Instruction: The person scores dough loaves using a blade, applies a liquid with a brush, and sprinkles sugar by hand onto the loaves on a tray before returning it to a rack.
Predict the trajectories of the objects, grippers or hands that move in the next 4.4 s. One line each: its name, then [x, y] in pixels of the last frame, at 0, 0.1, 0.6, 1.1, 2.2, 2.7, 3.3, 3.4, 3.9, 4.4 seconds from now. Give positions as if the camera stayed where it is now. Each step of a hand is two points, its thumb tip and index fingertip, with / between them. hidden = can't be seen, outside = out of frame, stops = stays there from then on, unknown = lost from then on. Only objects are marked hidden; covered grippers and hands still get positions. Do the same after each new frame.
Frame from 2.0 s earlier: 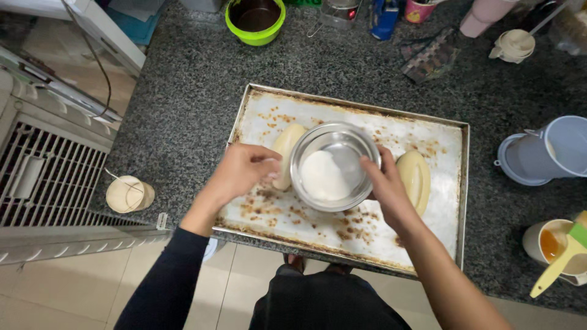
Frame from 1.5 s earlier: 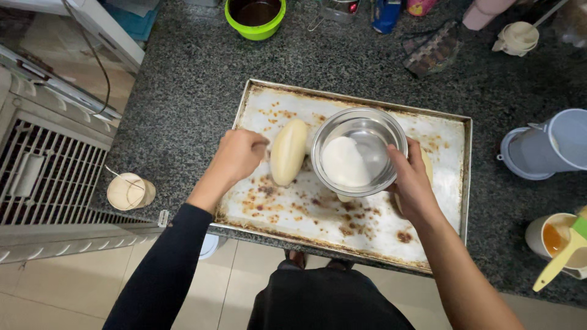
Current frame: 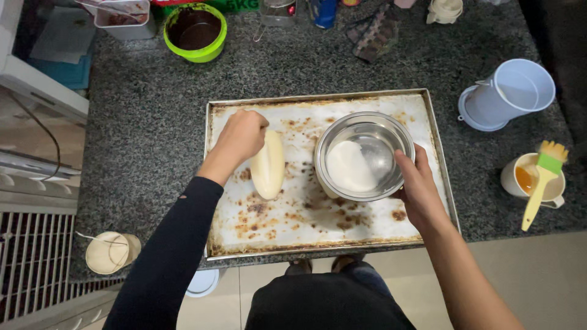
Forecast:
steel bowl of sugar: [364, 157] [366, 157] [390, 156] [419, 176] [435, 139] [437, 137] [432, 139] [433, 138] [415, 148] [393, 165]
left hand: [259, 129]/[265, 127] [257, 131]/[266, 124] [323, 150]/[329, 137] [425, 200]/[420, 196] [352, 149]/[355, 144] [346, 120]/[348, 115] [334, 120]/[339, 113] [333, 123]/[337, 118] [390, 145]/[389, 130] [403, 187]/[402, 180]
right hand: [398, 153]/[400, 142] [400, 153]/[401, 142] [426, 146]/[421, 131] [450, 158]/[438, 144] [472, 129]/[460, 121] [475, 126]/[464, 120] [469, 129]/[461, 122] [469, 129]/[461, 122] [450, 137]/[446, 124] [424, 151]/[416, 139]

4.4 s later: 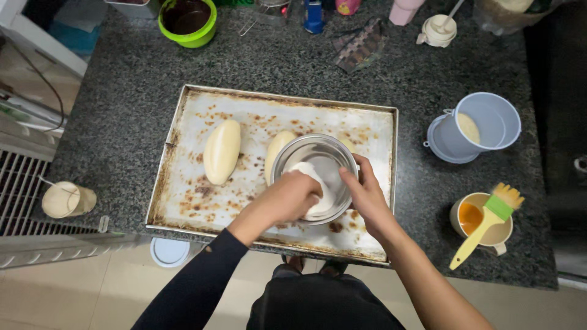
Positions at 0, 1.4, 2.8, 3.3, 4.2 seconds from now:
steel bowl of sugar: [315, 179] [358, 159] [377, 177] [419, 201] [453, 168]
left hand: [314, 202]/[317, 196] [262, 147]/[269, 142] [366, 193]/[363, 174] [423, 225]/[423, 221] [365, 167]/[370, 164]
right hand: [343, 171]/[345, 158] [389, 154]/[391, 145] [411, 171]/[412, 158] [457, 190]/[449, 174] [496, 164]/[489, 155]

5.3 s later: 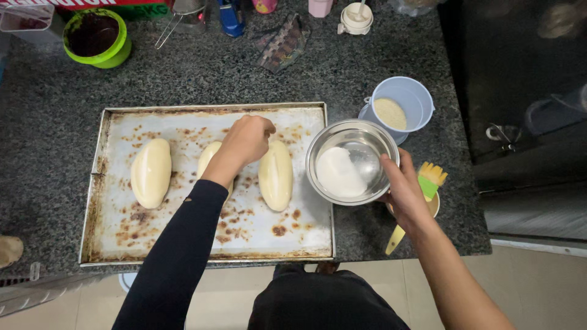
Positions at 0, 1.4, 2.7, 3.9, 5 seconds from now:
steel bowl of sugar: [352, 162] [332, 182] [354, 162] [329, 181] [370, 171]
left hand: [262, 135]/[271, 130] [280, 194]/[282, 188] [259, 149]/[266, 144] [328, 208]/[321, 201] [283, 158]/[288, 154]
right hand: [385, 157]/[385, 149] [359, 171]/[360, 156] [385, 156]/[384, 147] [357, 170]/[358, 155] [398, 163]/[396, 153]

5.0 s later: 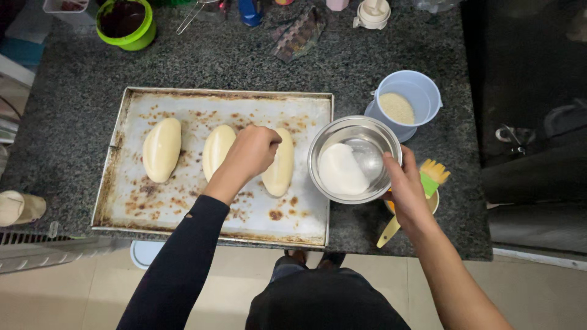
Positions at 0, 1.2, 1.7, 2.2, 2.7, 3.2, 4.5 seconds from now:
steel bowl of sugar: [355, 159] [318, 159] [174, 155] [41, 127] [37, 131] [43, 125] [43, 125]
metal baking tray with three dough loaves: [219, 165] [219, 165] [219, 165] [219, 165] [219, 165] [219, 165] [203, 191]
left hand: [274, 142]/[279, 139] [246, 156]/[246, 137] [96, 175]/[102, 161] outside [4, 153]/[15, 153] [31, 155]/[35, 158] [81, 221]/[81, 219]
right hand: [387, 154]/[388, 146] [345, 151]/[343, 142] [152, 132]/[168, 120] [68, 120]/[88, 121] [39, 125]/[55, 130] [50, 129]/[57, 133] [231, 241]/[244, 259]

